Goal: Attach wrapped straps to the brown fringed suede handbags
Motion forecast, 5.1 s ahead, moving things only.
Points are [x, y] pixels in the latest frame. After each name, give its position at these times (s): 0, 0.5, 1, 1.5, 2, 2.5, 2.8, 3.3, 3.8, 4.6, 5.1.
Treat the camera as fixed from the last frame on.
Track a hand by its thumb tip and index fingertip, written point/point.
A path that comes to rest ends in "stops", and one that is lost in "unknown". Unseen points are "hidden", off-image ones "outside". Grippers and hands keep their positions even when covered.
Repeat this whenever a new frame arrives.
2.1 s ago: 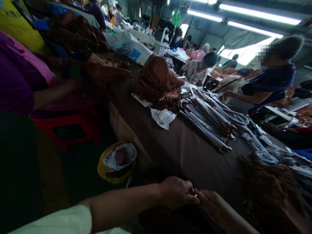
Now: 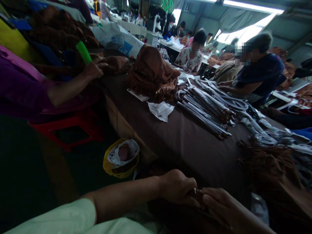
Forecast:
brown fringed suede handbag: [180, 218] [178, 215] [177, 217] [177, 216] [179, 224] [179, 220] [179, 221] [178, 220] [180, 219] [176, 215] [179, 220]
white-wrapped strap: [260, 209] [258, 227] [248, 229] [237, 231] [226, 233] [221, 226] [222, 228] [222, 230] [221, 228] [218, 225] [215, 227]
left hand: [200, 210]/[194, 190] [195, 200]/[190, 187] [195, 201]/[191, 192] [196, 201]/[190, 188] [201, 215]/[201, 195] [197, 196]/[190, 188] [199, 205]/[192, 191] [197, 203]/[191, 190] [198, 196]/[192, 187] [196, 184]/[196, 192] [198, 182]/[191, 187]
right hand: [199, 199]/[202, 213] [202, 198]/[198, 200] [196, 196]/[198, 206] [194, 191]/[197, 205] [206, 190]/[211, 204] [197, 183]/[200, 197] [198, 189]/[206, 204] [195, 189]/[202, 204] [200, 189]/[201, 198] [199, 188]/[205, 202] [199, 188]/[200, 198]

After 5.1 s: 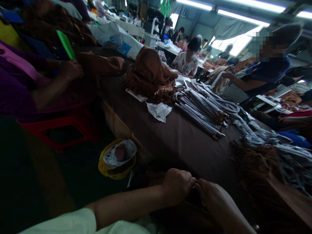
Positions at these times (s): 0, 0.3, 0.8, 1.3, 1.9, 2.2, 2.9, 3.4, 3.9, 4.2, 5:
brown fringed suede handbag: [178, 216] [175, 216] [174, 214] [175, 213] [175, 214] [174, 216] [175, 215] [175, 221] [172, 221] [172, 215] [205, 231]
white-wrapped strap: [212, 220] [210, 221] [207, 223] hidden hidden hidden hidden outside [205, 226] [201, 221] [239, 180]
left hand: [195, 180]/[188, 185] [194, 176]/[195, 190] [196, 178]/[194, 187] [194, 173]/[187, 178] [195, 168]/[190, 178] [197, 173]/[194, 184] [195, 168]/[191, 180] [195, 177]/[191, 189] [192, 172]/[190, 186] [188, 163]/[187, 175] [203, 158]/[196, 158]
right hand: [196, 185]/[197, 195] [202, 193]/[199, 205] [200, 192]/[196, 204] [191, 180]/[196, 194] [190, 183]/[193, 194] [195, 189]/[194, 200] [191, 184]/[192, 196] [192, 191]/[194, 204] [190, 189]/[188, 197] [201, 207]/[189, 187] [274, 231]/[262, 215]

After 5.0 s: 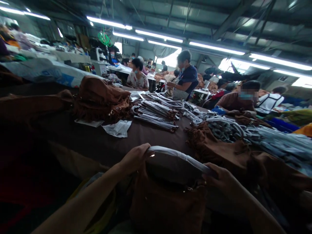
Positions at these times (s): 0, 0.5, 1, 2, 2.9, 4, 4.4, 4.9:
brown fringed suede handbag: [167, 208] [178, 206] [178, 205] [176, 210] [175, 211] [175, 212] [182, 218] [179, 221]
white-wrapped strap: [179, 155] [184, 157] [182, 172] [182, 185] [181, 188] [176, 190] [169, 183] [177, 202]
left hand: [154, 152]/[151, 155] [213, 169]/[208, 163] [210, 181]/[206, 180] [203, 181]/[203, 184] [205, 180]/[201, 182] [203, 184]/[200, 188] [206, 186]/[202, 193] [199, 190]/[202, 197]
right hand: [203, 176]/[199, 170] [218, 165]/[217, 156] [206, 182]/[204, 177] [201, 186]/[204, 181] [200, 185]/[199, 180] [196, 188]/[195, 183] [199, 191]/[199, 182] [196, 193]/[196, 185]

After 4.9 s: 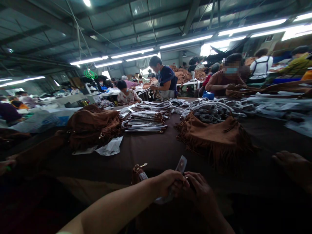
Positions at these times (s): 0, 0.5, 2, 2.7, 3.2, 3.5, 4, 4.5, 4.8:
brown fringed suede handbag: [171, 218] [171, 218] [169, 216] [173, 220] [168, 210] [167, 204] [161, 201] [163, 199] [165, 201]
white-wrapped strap: [163, 200] [165, 198] [162, 196] [155, 185] [166, 186] [178, 163] [177, 171] [178, 170] [176, 168]
left hand: [184, 180]/[188, 186] [185, 180]/[188, 184] [192, 179]/[190, 187] [194, 180]/[196, 186] [193, 169]/[195, 170] [203, 169]/[201, 162] [153, 164]/[147, 167] [156, 174]/[153, 169] [151, 169]/[150, 163]
right hand: [185, 185]/[184, 176] [186, 185]/[185, 176] [189, 187]/[184, 180] [191, 185]/[189, 177] [196, 177]/[192, 174] [192, 176]/[191, 172] unknown

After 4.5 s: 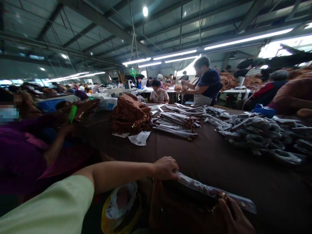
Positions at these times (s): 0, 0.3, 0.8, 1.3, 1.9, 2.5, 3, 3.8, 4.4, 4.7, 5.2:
brown fringed suede handbag: [183, 211] [185, 215] [185, 211] [187, 211] [186, 213] [186, 219] [186, 220] [186, 220] [185, 222] [184, 223] [185, 227]
white-wrapped strap: [207, 190] [205, 187] [199, 184] [207, 190] [198, 187] [188, 184] [185, 184] [186, 188] [185, 190] [185, 192] [185, 196]
left hand: [181, 182]/[178, 175] [175, 174]/[175, 168] [168, 168]/[171, 166] [254, 208]/[246, 200] [255, 216]/[246, 204] [236, 198]/[226, 191] [231, 195]/[222, 191] [233, 192]/[221, 191] [233, 193]/[221, 192] [232, 196]/[219, 194] [232, 200]/[219, 197]

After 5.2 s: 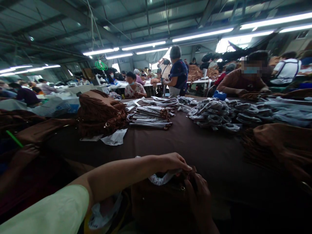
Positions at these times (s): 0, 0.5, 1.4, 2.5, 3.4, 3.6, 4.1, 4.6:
brown fringed suede handbag: [162, 207] [163, 210] [164, 213] [164, 208] [163, 208] stops
white-wrapped strap: [159, 181] [159, 185] [162, 186] [160, 181] [142, 161] [142, 161] [141, 160] [160, 175]
left hand: [195, 170]/[187, 171] [193, 171]/[187, 172] [201, 171]/[193, 174] [197, 167]/[190, 167] [189, 177]/[189, 172] [188, 177]/[189, 174] [189, 176]/[187, 173] [192, 174]/[186, 174]
right hand: [187, 181]/[189, 174] [187, 181]/[189, 175] [191, 182]/[190, 175] [193, 175]/[192, 171] [193, 175]/[192, 171] [193, 176]/[192, 171] [188, 178]/[189, 173] [186, 180]/[190, 170]

